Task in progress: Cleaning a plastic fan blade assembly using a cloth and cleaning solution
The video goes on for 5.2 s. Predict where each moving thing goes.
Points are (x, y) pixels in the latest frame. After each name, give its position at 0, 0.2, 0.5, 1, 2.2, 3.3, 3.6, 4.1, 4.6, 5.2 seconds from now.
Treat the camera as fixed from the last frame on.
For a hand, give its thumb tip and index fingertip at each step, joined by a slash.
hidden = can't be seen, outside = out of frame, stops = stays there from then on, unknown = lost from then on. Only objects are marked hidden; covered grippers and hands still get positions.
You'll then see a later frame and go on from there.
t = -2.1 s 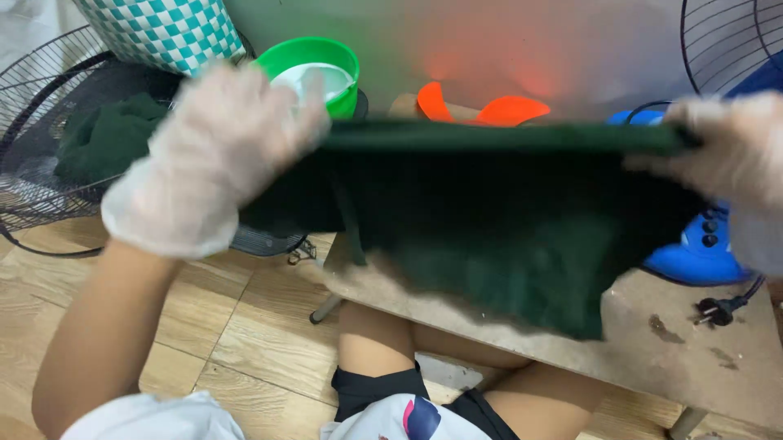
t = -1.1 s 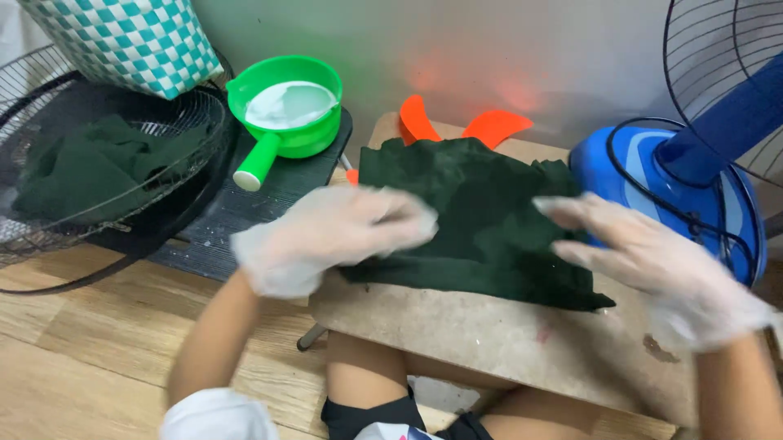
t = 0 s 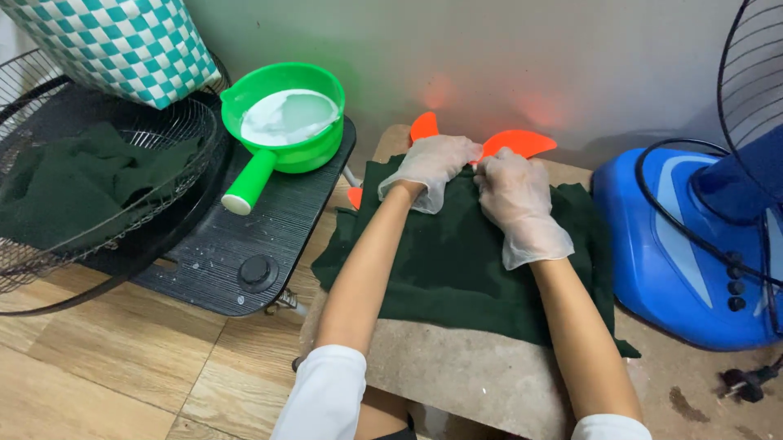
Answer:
dark green cloth: (465, 257) (462, 264) (460, 275) (448, 288) (440, 281) (452, 284) (450, 278) (448, 280) (442, 282) (451, 283)
orange plastic fan blade: (471, 153) (471, 166) (476, 184) (467, 207) (460, 203) (470, 203) stops
left hand: (473, 146)/(471, 165) (472, 161)/(470, 171) (469, 172)/(474, 172) (463, 173)/(465, 177) (474, 190)/(467, 182) (472, 202)/(466, 186) stops
right hand: (477, 181)/(486, 180) (480, 203)/(483, 198) (475, 229)/(478, 225) (534, 315)/(531, 306) (465, 246)/(464, 248) (474, 251)/(482, 250) (486, 259)/(481, 258) (456, 266)/(467, 261) (456, 283)/(464, 279) (476, 267)/(474, 261)

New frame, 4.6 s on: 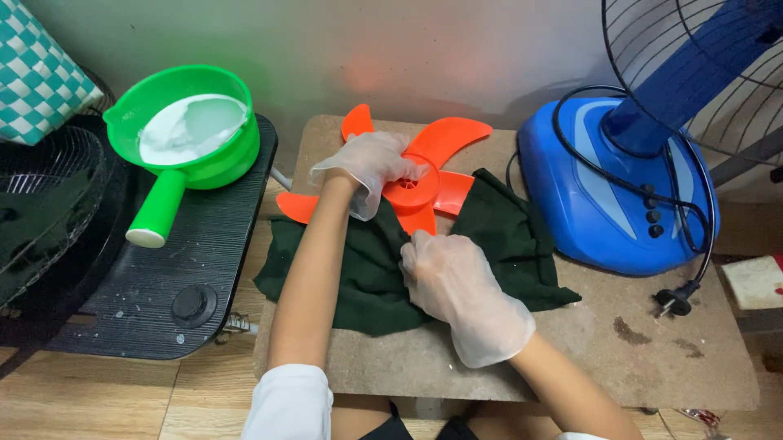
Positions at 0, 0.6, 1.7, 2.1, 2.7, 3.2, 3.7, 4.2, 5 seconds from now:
dark green cloth: (398, 269) (406, 268) (402, 271) (421, 272) (524, 224) (622, 227) (509, 226) (507, 220) (551, 247)
orange plastic fan blade: (409, 183) (412, 184) (411, 184) (388, 185) (388, 185) (388, 185) (408, 191) stops
left hand: (415, 181)/(406, 168) (417, 179)/(406, 165) (413, 174)/(405, 154) (477, 238)/(466, 212) (555, 193)/(573, 170) (502, 150)/(484, 117) (418, 212)/(423, 159) (424, 224)/(437, 163) (408, 223)/(443, 176)
right hand: (413, 266)/(419, 260) (429, 246)/(426, 241) (429, 252)/(422, 224) (484, 201)/(489, 208) (524, 226)/(540, 185) (638, 198)/(655, 163) (467, 222)/(463, 171) (456, 216)/(450, 190) (527, 294)/(519, 254)

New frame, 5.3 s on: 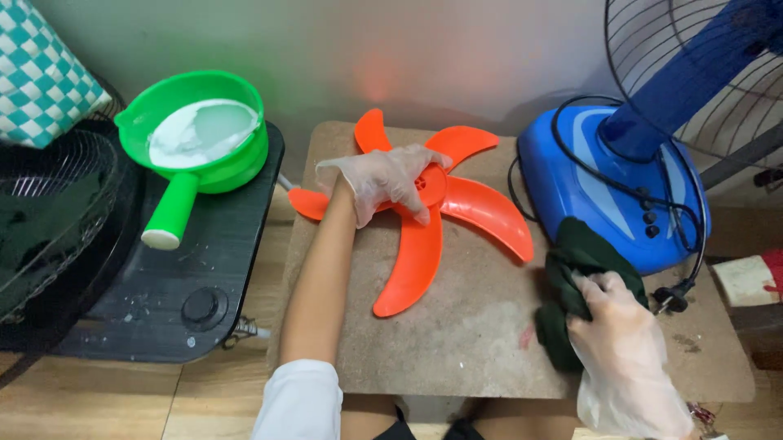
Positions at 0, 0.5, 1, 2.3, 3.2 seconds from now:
dark green cloth: (585, 279) (546, 263) (540, 245) (547, 236) (515, 229)
left hand: (424, 219)/(449, 180) (438, 219)/(443, 177) (433, 205)/(416, 161) (434, 159)/(429, 176) (403, 241)/(441, 179)
right hand: (577, 318)/(576, 279) (554, 258)/(558, 227) (518, 191)/(520, 179) (511, 208)/(513, 180) (479, 264)/(463, 239)

